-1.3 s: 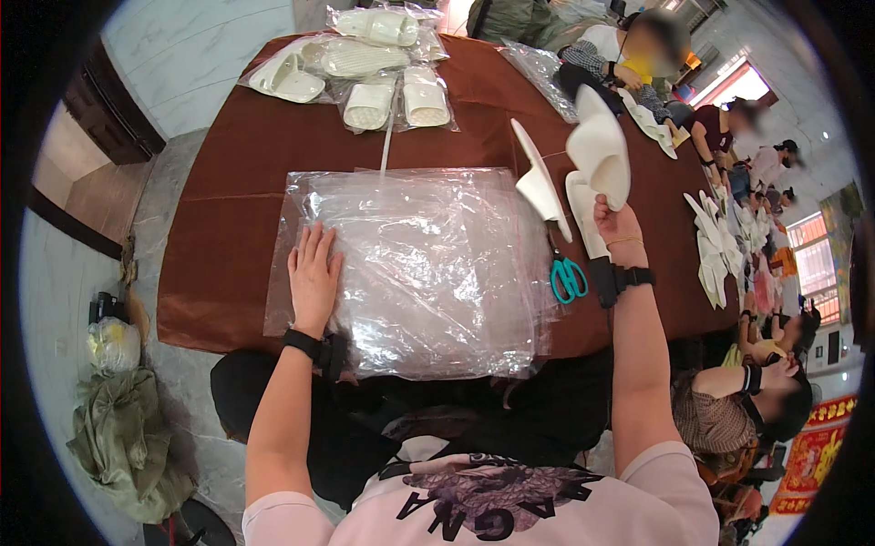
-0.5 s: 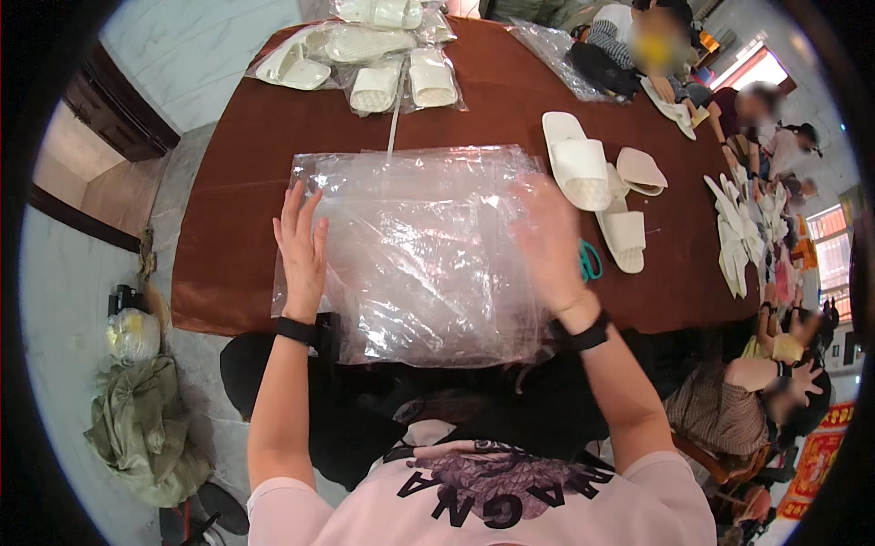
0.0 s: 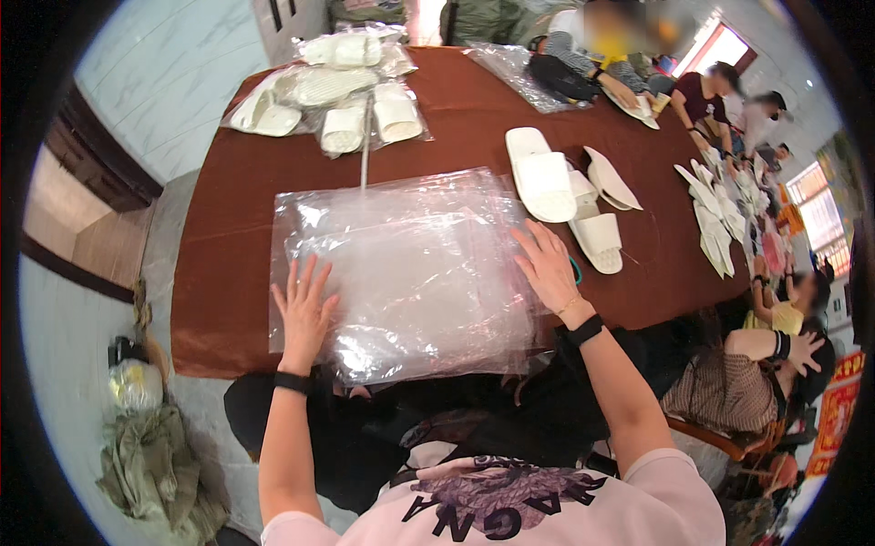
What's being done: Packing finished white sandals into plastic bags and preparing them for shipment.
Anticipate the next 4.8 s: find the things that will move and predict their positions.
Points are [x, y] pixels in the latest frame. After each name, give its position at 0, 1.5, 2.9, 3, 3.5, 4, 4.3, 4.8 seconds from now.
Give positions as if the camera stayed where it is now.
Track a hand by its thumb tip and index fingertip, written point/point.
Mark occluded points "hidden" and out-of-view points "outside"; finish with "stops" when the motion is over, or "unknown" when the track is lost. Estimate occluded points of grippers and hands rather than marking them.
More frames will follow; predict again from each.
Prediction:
pair of white sandals: [370, 120] [392, 88] [394, 305] [393, 304] [393, 304] [393, 304] [395, 301] [371, 312]
clear plastic bag: [372, 120] [389, 92] [414, 296] [415, 297] [411, 297] [416, 291] [414, 291] [404, 296]
left hand: [338, 299]/[328, 267] [339, 103]/[342, 95] [320, 280]/[316, 256] stops
right hand: [517, 259]/[512, 230] [612, 213]/[619, 192] [495, 300]/[498, 286] [495, 294]/[501, 275] [514, 259]/[511, 244] [496, 277]/[489, 262] [473, 278]/[478, 267] [450, 293]/[448, 271]

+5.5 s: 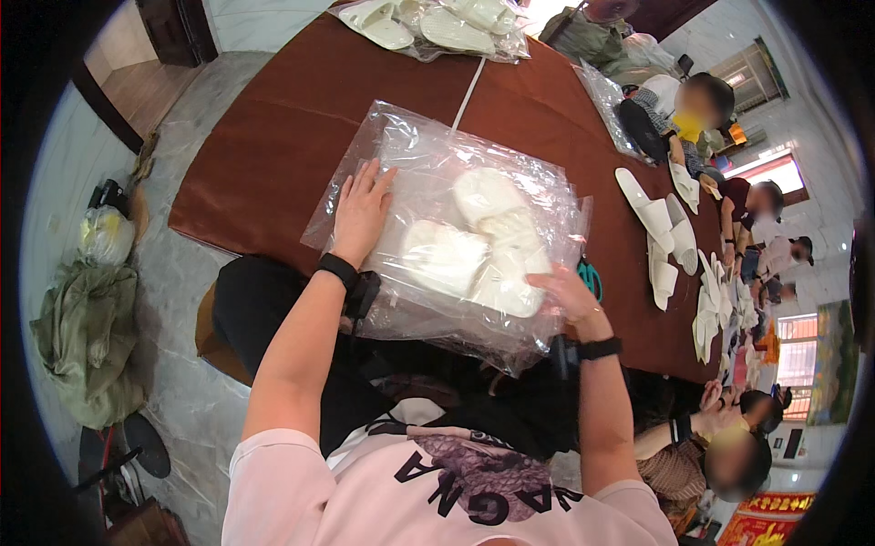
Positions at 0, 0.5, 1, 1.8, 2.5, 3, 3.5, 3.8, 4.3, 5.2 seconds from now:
pair of white sandals: [484, 248] [634, 221] [581, 257] [634, 236] stops
clear plastic bag: [458, 248] [460, 239] [457, 241] [461, 237] [458, 237] [466, 209] [459, 215] stops
left hand: [387, 195]/[392, 168] [383, 194]/[389, 168] [383, 192]/[389, 166] [381, 193]/[388, 166] [382, 193]/[387, 165] [398, 158]/[408, 130] [392, 174]/[397, 149] [364, 195]/[365, 160] [420, 290]/[449, 244] [408, 86]/[410, 72]
right hand: [531, 276]/[525, 275] [651, 280]/[649, 273] [623, 283]/[619, 279] [572, 208]/[552, 202] [552, 206]/[545, 203] [577, 169]/[575, 162] [523, 257]/[529, 223] [478, 296]/[484, 252] [547, 291]/[554, 259] [508, 275]/[510, 244]

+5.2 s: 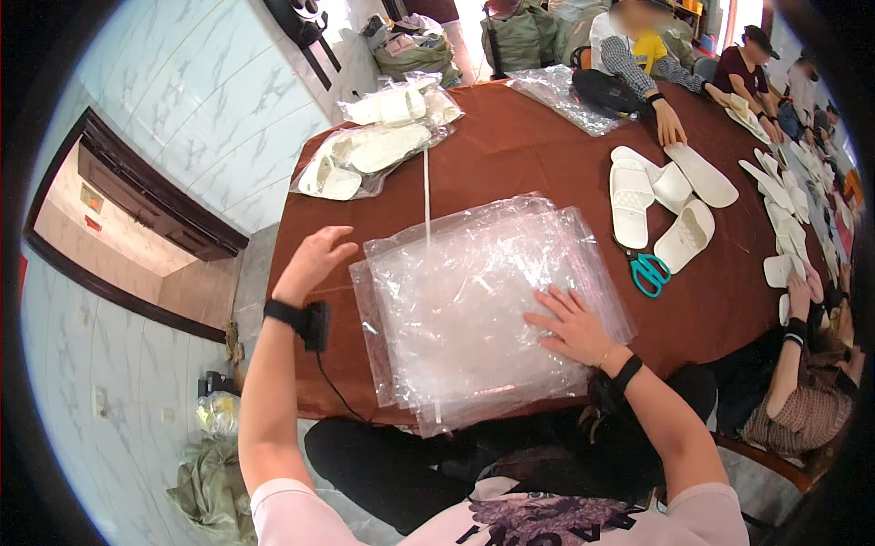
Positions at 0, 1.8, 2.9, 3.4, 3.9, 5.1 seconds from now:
pair of white sandals: [331, 171] [331, 171] [462, 264] [531, 297] [508, 295] [510, 301]
clear plastic bag: [331, 172] [331, 172] [480, 263] [527, 309] [511, 301] [505, 303]
left hand: [355, 249]/[352, 232] [542, 344]/[568, 319] [450, 365]/[444, 348] [452, 367]/[441, 343] [455, 367]/[441, 342] [427, 328]/[424, 306]
right hand: [543, 343]/[528, 315] [540, 336]/[529, 313] [503, 265]/[496, 258] [595, 314]/[585, 308] [522, 309]/[513, 290] [506, 323]/[495, 304]

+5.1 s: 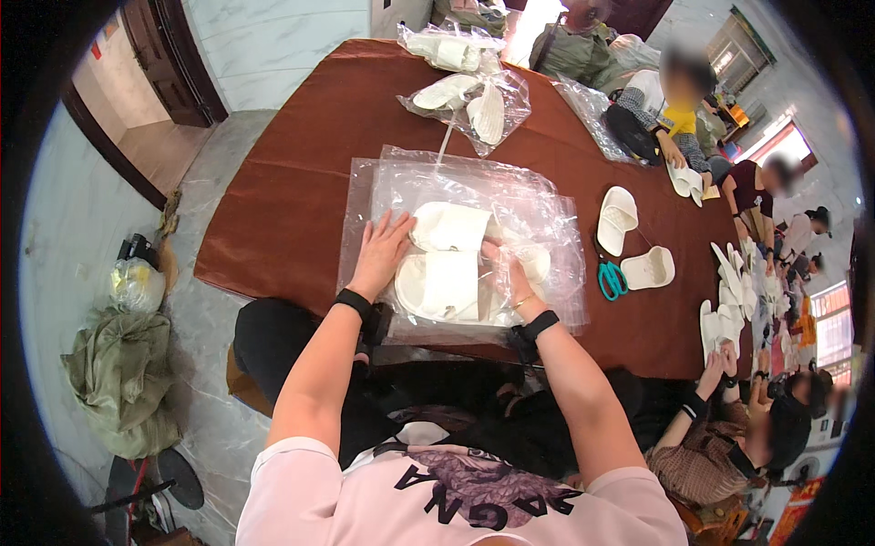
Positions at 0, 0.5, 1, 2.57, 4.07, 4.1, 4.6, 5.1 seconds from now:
pair of white sandals: [465, 262] [517, 269] [478, 263] [479, 253] [680, 238] stops
pair of white sandals: [468, 104] [468, 104] [468, 104] [468, 104] [468, 104] [468, 104] [468, 104] [487, 93]
left hand: [405, 242]/[411, 221] [410, 244]/[414, 221] [392, 214]/[391, 192] [386, 229]/[385, 205] [360, 212]/[364, 195] [355, 204]/[360, 192] [458, 113]/[434, 123] [475, 87]/[479, 90]
right hand: [479, 268]/[476, 247] [525, 275]/[526, 255] [487, 243]/[487, 246] [487, 243]/[491, 237] [498, 269]/[498, 238] [498, 270]/[497, 239] [507, 271]/[508, 239] [499, 274]/[499, 242]

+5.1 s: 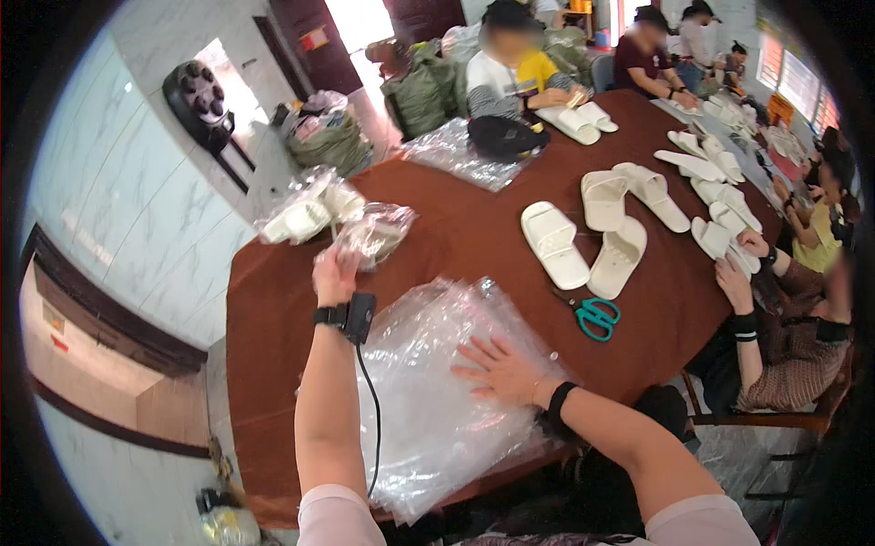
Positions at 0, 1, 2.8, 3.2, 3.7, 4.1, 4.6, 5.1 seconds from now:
pair of white sandals: [372, 235] [466, 412] [472, 410] [471, 409] [584, 310] [441, 391] [605, 260] [614, 213]
clear plastic bag: [372, 236] [450, 414] [466, 402] [456, 399] [454, 392] [447, 390] stops
left hand: [358, 240]/[363, 240] [371, 427]/[365, 409] [398, 428]/[381, 408] [397, 425]/[379, 404] [396, 424]/[377, 402] [391, 427]/[369, 407] stops
right hand: [488, 391]/[470, 364] [500, 369]/[483, 356] [518, 409]/[528, 403] [515, 400]/[525, 401] [623, 274]/[629, 270] [506, 369]/[507, 354] [637, 244]/[635, 243] [513, 382]/[499, 354]

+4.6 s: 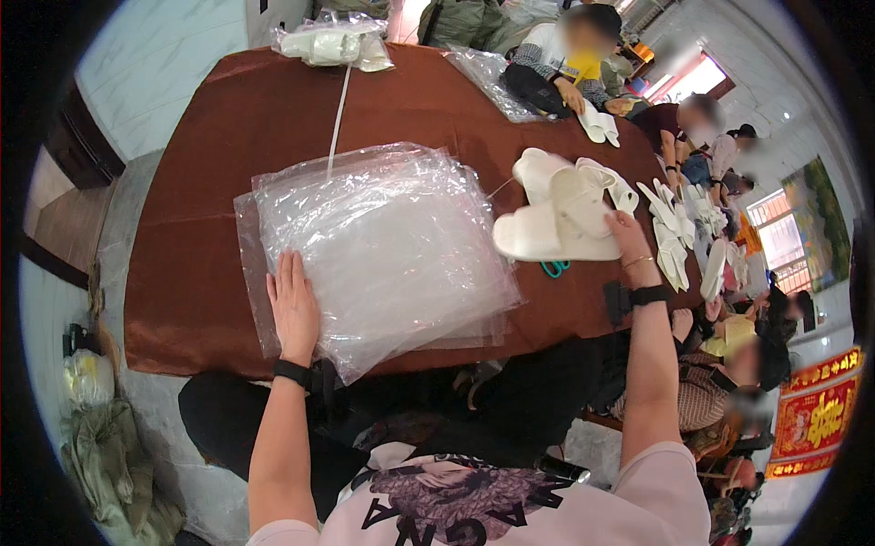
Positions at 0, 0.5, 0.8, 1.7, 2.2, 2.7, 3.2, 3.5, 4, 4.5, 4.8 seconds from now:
pair of white sandals: [563, 212] [589, 182] [589, 182] [589, 182] [589, 182] hidden hidden hidden hidden hidden hidden
pair of white sandals in a clear bag: [321, 46] [321, 46] [321, 46] [326, 43] [354, 39] [380, 76] [374, 255] [374, 255] [380, 260] [371, 255] [376, 250]
left hand: [300, 284]/[291, 257] [300, 281]/[292, 253] [304, 287]/[295, 259] [337, 57]/[326, 59] outside outside [287, 276]/[280, 249] [311, 293]/[298, 266] stops
right hand: [598, 214]/[594, 214] [455, 273]/[452, 240] [433, 285]/[424, 254] [430, 300]/[422, 263] [430, 296]/[424, 262] [431, 286]/[423, 257] [442, 279]/[430, 253] [453, 269]/[441, 250] [465, 263]/[442, 257] [431, 265]/[427, 258] [423, 239]/[426, 232]

